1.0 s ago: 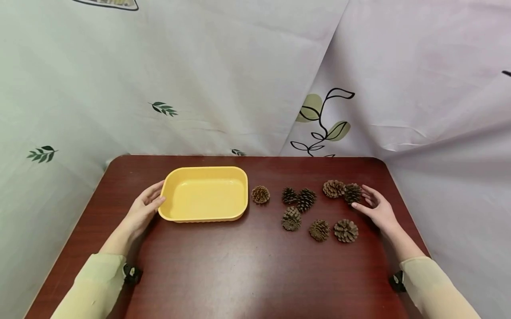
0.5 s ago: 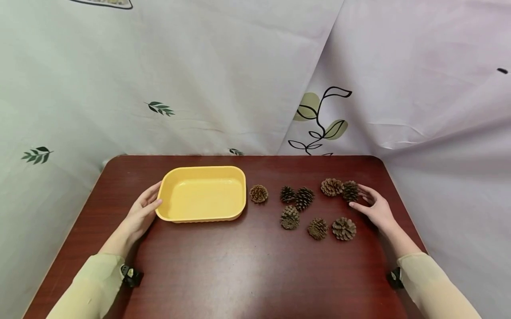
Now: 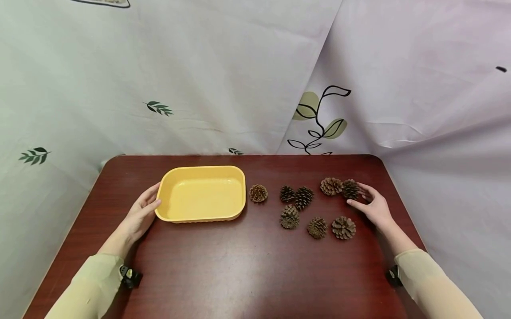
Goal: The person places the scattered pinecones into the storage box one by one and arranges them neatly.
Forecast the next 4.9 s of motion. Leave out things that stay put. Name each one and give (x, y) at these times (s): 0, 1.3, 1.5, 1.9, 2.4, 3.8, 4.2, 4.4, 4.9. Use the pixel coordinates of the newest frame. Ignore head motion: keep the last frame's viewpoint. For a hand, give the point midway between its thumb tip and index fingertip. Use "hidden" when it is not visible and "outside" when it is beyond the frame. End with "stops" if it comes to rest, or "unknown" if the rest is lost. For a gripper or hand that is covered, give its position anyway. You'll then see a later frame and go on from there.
round brown pinecone: (350, 190) (350, 174) (344, 172) (319, 169) (288, 169) (216, 185) (198, 194) (190, 196) (180, 203)
right hand: (353, 193) (356, 172) (349, 169) (324, 165) (291, 165) (212, 180) (191, 189) (184, 191) (171, 198)

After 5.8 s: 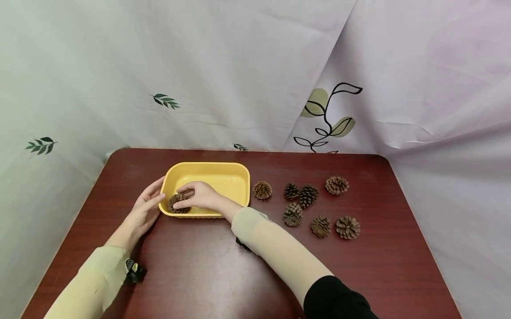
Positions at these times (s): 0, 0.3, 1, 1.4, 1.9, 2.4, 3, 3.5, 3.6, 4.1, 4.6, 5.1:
small reddish-brown pinecone: (263, 191) (263, 191) (263, 191) (263, 191) (263, 191) (263, 191) (263, 191) (263, 191) (263, 191) (264, 190) (265, 185) (260, 174)
right hand: (168, 200) (170, 200) (169, 203) (171, 201) (191, 192) (225, 174) (258, 179) (262, 189) (262, 190) (259, 191) (261, 185) (254, 174)

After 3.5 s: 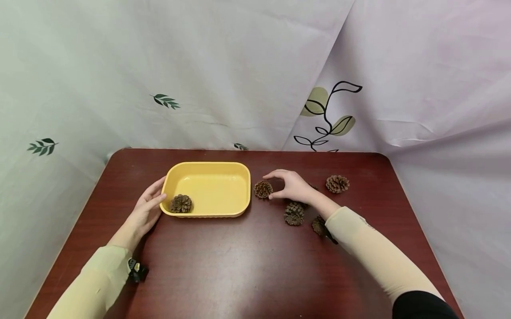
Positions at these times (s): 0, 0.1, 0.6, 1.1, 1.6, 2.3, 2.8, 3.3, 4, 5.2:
small reddish-brown pinecone: (263, 190) (263, 190) (265, 189) (265, 184) (260, 174) (227, 184) (211, 193) (204, 201) (198, 204) (199, 204)
right hand: (263, 188) (262, 189) (260, 190) (261, 184) (255, 173) (220, 185) (204, 194) (195, 201) (190, 205) (226, 179)

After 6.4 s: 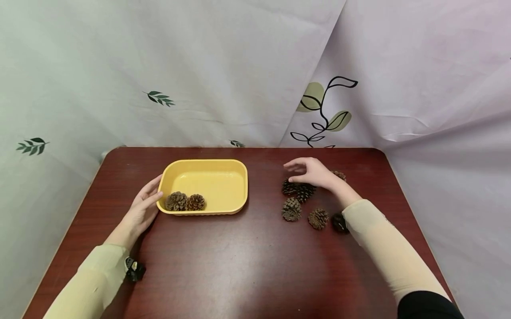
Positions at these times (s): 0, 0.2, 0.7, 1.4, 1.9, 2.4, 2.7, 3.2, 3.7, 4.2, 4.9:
small dark pinecone: (289, 187) (289, 187) (289, 187) (288, 185) (283, 176) (267, 168) (255, 168) (236, 177) (224, 185) (217, 191) (213, 196)
right hand: (284, 173) (286, 176) (286, 182) (284, 181) (280, 172) (264, 166) (251, 166) (231, 174) (216, 184) (208, 192) (202, 197)

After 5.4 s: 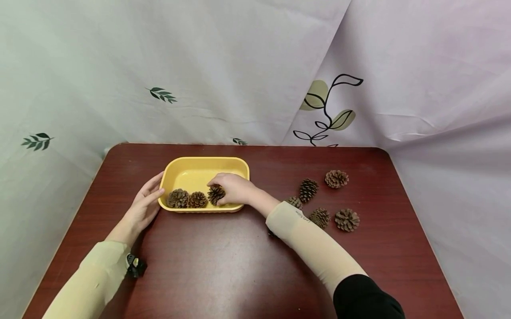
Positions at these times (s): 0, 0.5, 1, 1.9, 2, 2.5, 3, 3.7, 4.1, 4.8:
right hand: (206, 196) (204, 198) (203, 199) (221, 185) (226, 184) (252, 186) (279, 188) (292, 199) (292, 203) (291, 207)

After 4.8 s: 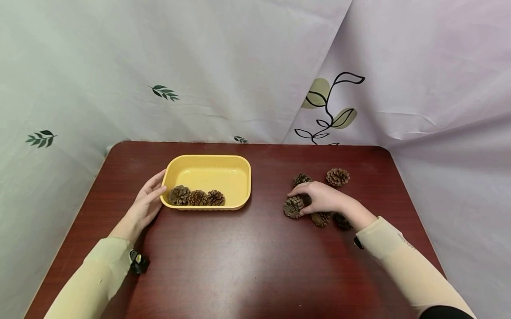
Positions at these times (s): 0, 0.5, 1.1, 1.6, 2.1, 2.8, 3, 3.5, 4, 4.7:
large grey-brown pinecone: (294, 207) (292, 206) (284, 193) (264, 182) (243, 181) (237, 185) (236, 185) (233, 190) stops
right hand: (292, 205) (289, 205) (282, 192) (261, 182) (240, 179) (231, 186) (229, 187) (226, 193) stops

